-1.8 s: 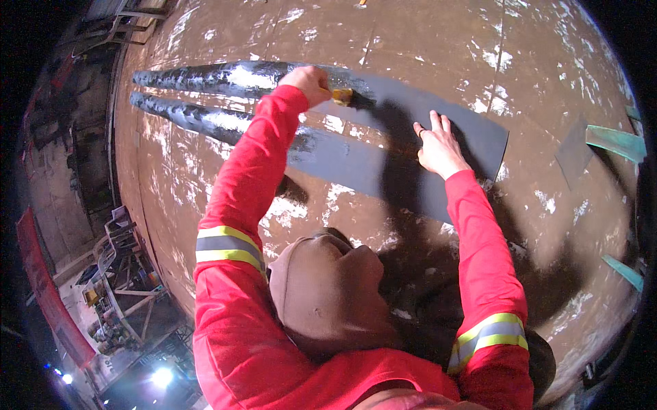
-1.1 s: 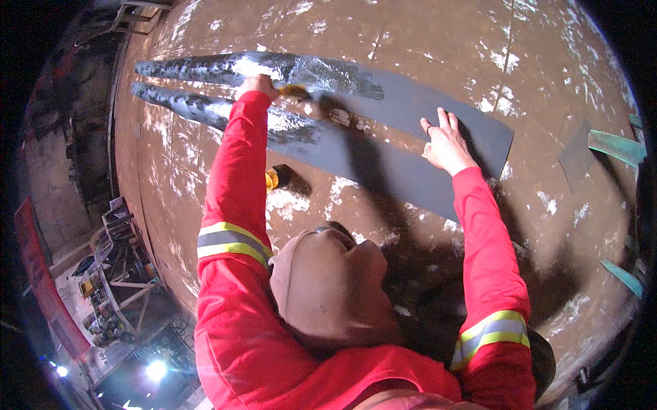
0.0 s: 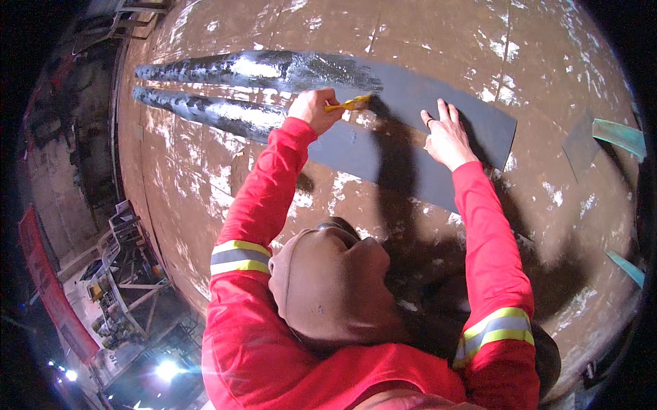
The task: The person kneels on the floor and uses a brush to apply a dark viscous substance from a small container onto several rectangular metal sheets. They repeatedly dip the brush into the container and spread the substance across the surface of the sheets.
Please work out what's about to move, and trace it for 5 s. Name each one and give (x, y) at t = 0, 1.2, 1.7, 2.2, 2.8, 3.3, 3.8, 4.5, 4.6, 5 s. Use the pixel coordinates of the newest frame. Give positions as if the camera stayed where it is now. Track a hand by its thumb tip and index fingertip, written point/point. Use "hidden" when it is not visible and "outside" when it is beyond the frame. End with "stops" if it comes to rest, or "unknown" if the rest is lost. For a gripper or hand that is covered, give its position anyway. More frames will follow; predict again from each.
yellow-handled paintbrush: (347, 104) (351, 68) (334, 91) (240, 114) (256, 183) (273, 177) (268, 186) (261, 197) (262, 198) (232, 212)
small open can of adhesive: (275, 175) (275, 175) (275, 175) (275, 175) (278, 176) (281, 175) (278, 182) (272, 186) stops
left hand: (342, 111)/(332, 106) (342, 70)/(337, 65) (326, 97)/(321, 93) (228, 129)/(222, 124) (251, 190)/(247, 187) (267, 180)/(265, 176) (268, 186)/(265, 182) (255, 203)/(254, 206) (251, 209)/(250, 213) (220, 226)/(222, 227)
right hand: (435, 136)/(425, 112) (432, 137)/(424, 114) (436, 134)/(425, 110) (437, 131)/(430, 111) (285, 186)/(284, 159) (292, 180)/(279, 163) (293, 183)/(275, 169) (292, 187)/(280, 169) (294, 187)/(282, 169) (288, 188)/(281, 169)

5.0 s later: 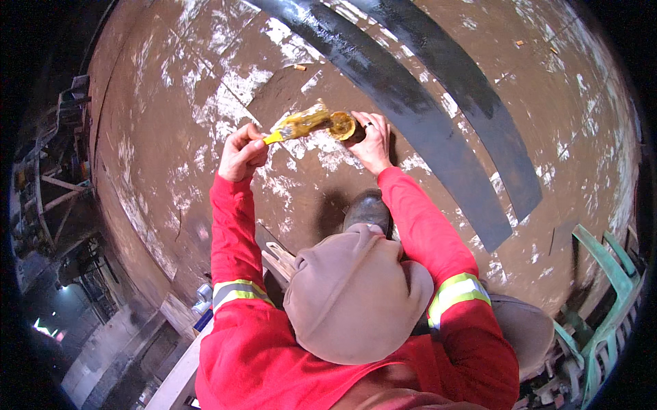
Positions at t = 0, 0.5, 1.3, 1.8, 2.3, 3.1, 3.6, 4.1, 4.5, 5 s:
yellow-handled paintbrush: (287, 131) (445, 105) (511, 157) (498, 108) (483, 78) (486, 127) (460, 102) (319, 110) (332, 120) (339, 127)
left hand: (259, 141)/(256, 143) (422, 108)/(415, 104) (507, 159)/(505, 149) (499, 111)/(496, 98) (488, 80)/(483, 57) (478, 135)/(479, 128) (455, 107)/(449, 96) (295, 127)/(296, 116) (317, 128)/(314, 124) (331, 125)/(331, 117)
right hand: (346, 138)/(354, 114) (468, 168)/(466, 160) (503, 204)/(507, 187) (506, 206)/(509, 185) (503, 205)/(506, 186) (507, 205)/(509, 185) (506, 206)/(510, 182) (373, 162)/(386, 133) (346, 138)/(359, 111) (353, 142)/(358, 116)

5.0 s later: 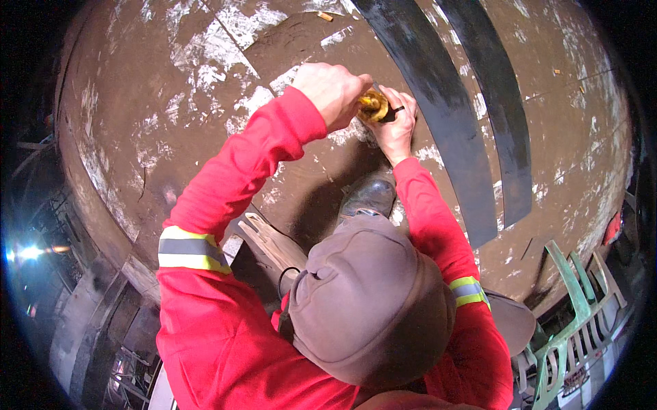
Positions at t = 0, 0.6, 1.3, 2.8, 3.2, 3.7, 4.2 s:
yellow-handled paintbrush: (366, 101) (360, 101) (329, 101) (467, 182) (436, 90) (447, 69) (450, 83)
left hand: (357, 98)/(359, 88) (353, 99)/(347, 88) (297, 96)/(287, 105) (459, 190)/(462, 181) (428, 94)/(424, 84) (442, 73)/(435, 60) (447, 81)/(439, 65)
right hand: (366, 116)/(382, 89) (360, 115)/(373, 88) (359, 113)/(377, 87) (465, 232)/(472, 211) stops

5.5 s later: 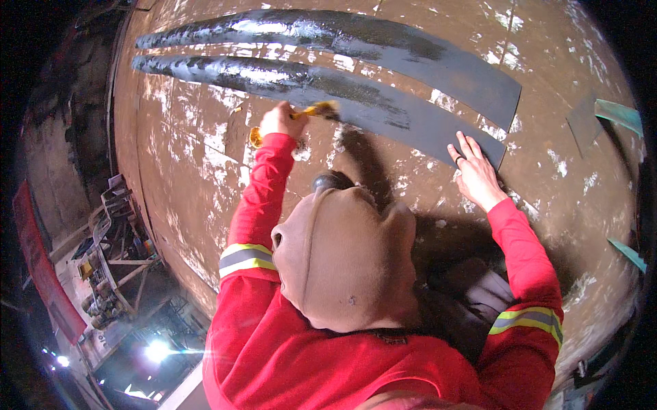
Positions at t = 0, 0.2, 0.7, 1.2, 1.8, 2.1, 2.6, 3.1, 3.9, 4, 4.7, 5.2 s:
yellow-handled paintbrush: (310, 111) (309, 99) (306, 100) (296, 99) (341, 100) (338, 117) (235, 151) (244, 145) hidden hidden (269, 152) (272, 150)
long dark gray sheet strip: (317, 87) (317, 87) (326, 88) (334, 94) (319, 79) stops
left hand: (305, 116)/(291, 116) (307, 107)/(298, 104) (303, 109)/(292, 108) (292, 108)/(280, 105) (333, 115)/(325, 110) (334, 127)/(322, 124) (232, 164)/(226, 165) (243, 154)/(237, 152) (246, 151)/(242, 149) (250, 151)/(246, 149) (268, 154)/(268, 160) (272, 153)/(271, 164)
right hand: (464, 172)/(454, 146) (464, 174)/(453, 147) (462, 170)/(464, 160) (471, 166)/(468, 145) (456, 162)/(438, 134) (455, 159)/(437, 134) (416, 163)/(401, 135) (284, 147)/(278, 120) (286, 143)/(273, 124) (285, 143)/(271, 125) (289, 142)/(270, 128) (287, 141)/(276, 123)

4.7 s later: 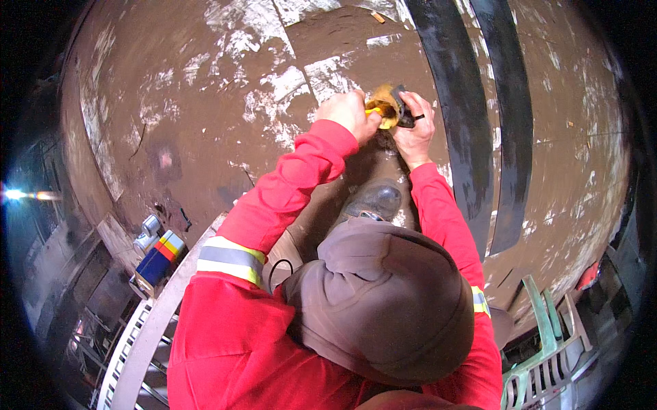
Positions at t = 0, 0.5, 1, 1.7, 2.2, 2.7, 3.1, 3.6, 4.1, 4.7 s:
yellow-handled paintbrush: (374, 111) (375, 110) (365, 108) (395, 105) (523, 258) (474, 213) (461, 250) (468, 216) (457, 160) (439, 146)
left hand: (374, 115)/(356, 111) (373, 114)/(353, 117) (347, 110)/(327, 112) (369, 132)/(362, 116) (524, 266)/(522, 254) (463, 225)/(467, 217) (453, 256)/(454, 252) (459, 226)/(462, 219) (447, 169)/(446, 164) (432, 150)/(426, 141)
right hand: (391, 118)/(402, 93) (391, 115)/(409, 96) (391, 116)/(409, 93) (389, 137)/(415, 117) (463, 279)/(467, 268) (455, 266)/(456, 257) (455, 268)/(457, 257) (457, 269)/(459, 258) (462, 268)/(465, 256) (461, 271)/(466, 257)

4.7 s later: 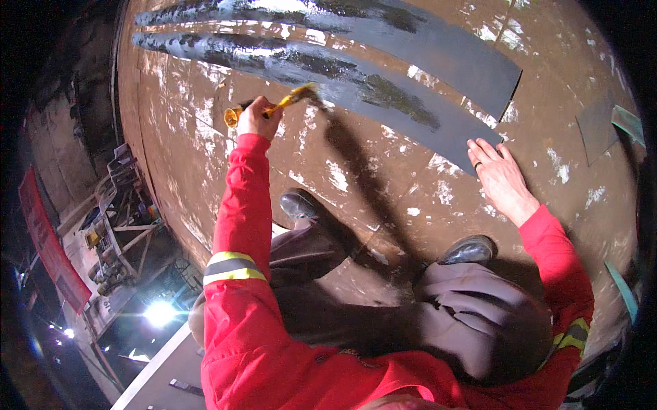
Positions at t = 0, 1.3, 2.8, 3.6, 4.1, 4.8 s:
yellow-handled paintbrush: (287, 99) (394, 91) (388, 128) (292, 74) (327, 98) (218, 85)
left hand: (279, 109)/(269, 111) (383, 95)/(373, 87) (372, 134)/(363, 125) (293, 88)/(282, 87) (319, 111)/(308, 107) (208, 96)/(200, 90)
right hand: (485, 176)/(475, 153) (481, 180)/(467, 153) (483, 179)/(466, 154) (481, 173)/(464, 149) (478, 174)/(461, 150) (482, 172)/(467, 147)

